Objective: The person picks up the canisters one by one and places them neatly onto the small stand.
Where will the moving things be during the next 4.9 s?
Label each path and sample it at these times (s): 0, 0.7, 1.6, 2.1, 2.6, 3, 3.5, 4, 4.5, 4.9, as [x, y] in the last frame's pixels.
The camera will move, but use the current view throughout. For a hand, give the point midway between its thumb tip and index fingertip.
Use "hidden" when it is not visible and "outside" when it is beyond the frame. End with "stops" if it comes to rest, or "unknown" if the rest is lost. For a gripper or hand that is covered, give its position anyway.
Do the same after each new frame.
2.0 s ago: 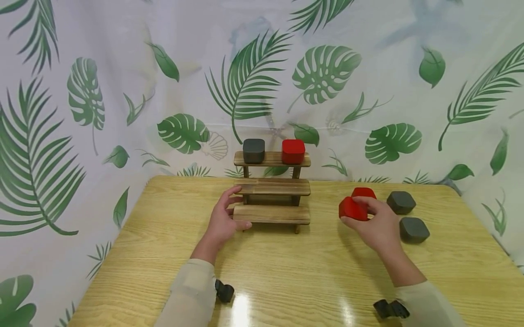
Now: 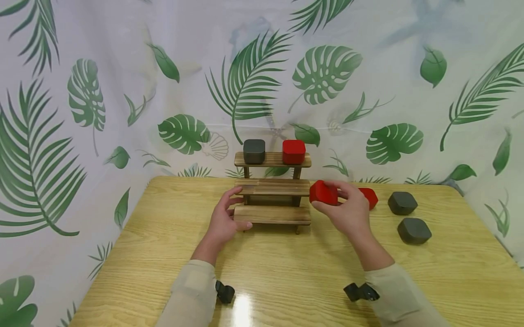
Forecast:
red square canister: [323, 193] [312, 190] [296, 189] [290, 188] [285, 186] [279, 184] [273, 183] [266, 182] [259, 180] [256, 179]
right hand: [323, 188] [314, 186] [298, 185] [292, 184] [287, 182] [281, 181] [275, 180] [268, 179] [262, 177] [259, 177]

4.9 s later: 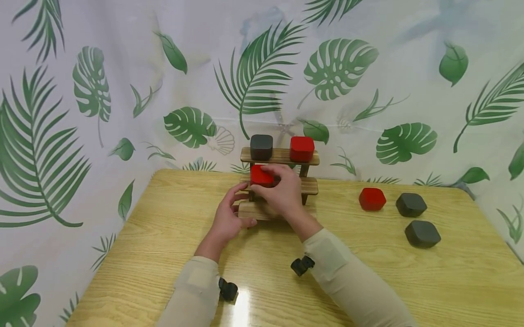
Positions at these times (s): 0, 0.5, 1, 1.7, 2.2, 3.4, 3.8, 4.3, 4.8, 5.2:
right hand: [266, 174] [264, 175] [269, 177] [283, 181] [291, 183] [317, 183] [324, 186] [337, 188] [350, 186] [361, 185]

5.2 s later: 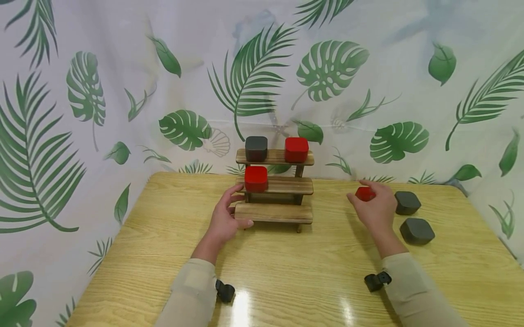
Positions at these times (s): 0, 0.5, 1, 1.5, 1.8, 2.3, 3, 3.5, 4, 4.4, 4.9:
red square canister: [368, 197] [368, 197] [367, 197] [367, 197] [366, 197] [365, 197] [363, 195] [361, 192] [356, 187] [350, 182] [345, 180]
right hand: [355, 185] [361, 185] [362, 186] [361, 188] [360, 191] [359, 193] [357, 189] [356, 187] [351, 181] [347, 178] [342, 175]

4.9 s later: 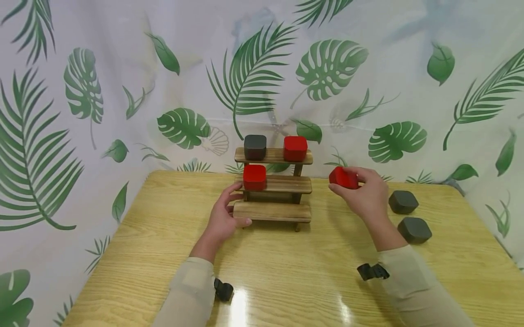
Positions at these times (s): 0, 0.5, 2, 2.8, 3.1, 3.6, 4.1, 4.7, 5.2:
red square canister: [344, 179] [335, 180] [314, 181] [301, 178] [300, 178] [297, 178] stops
right hand: [340, 174] [332, 175] [312, 175] [300, 174] [298, 174] [295, 175] [294, 174] [303, 174] [318, 180]

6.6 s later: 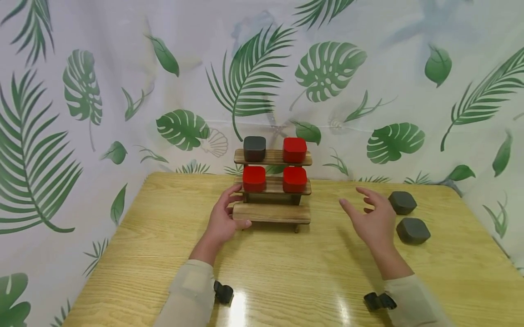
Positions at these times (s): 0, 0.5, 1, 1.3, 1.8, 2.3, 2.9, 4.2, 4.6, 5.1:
dark gray square canister: [413, 231] [413, 231] [413, 231] [413, 231] [413, 231] [413, 231] [414, 231] [411, 230] [407, 228] [396, 223]
right hand: [350, 191] [364, 197] [377, 199] [384, 203] [392, 207] [399, 212] [406, 220] [402, 221] [399, 218] [388, 214]

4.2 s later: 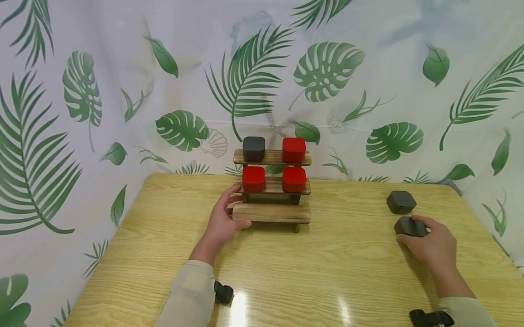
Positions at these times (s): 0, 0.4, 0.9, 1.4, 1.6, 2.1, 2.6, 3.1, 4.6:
dark gray square canister: [410, 229] [406, 227] [395, 222] [384, 220] [380, 218] [371, 218] [357, 218] [344, 218] [313, 215]
right hand: [402, 221] [399, 218] [388, 214] [378, 213] [375, 212] [366, 211] [353, 211] [342, 210] [314, 210]

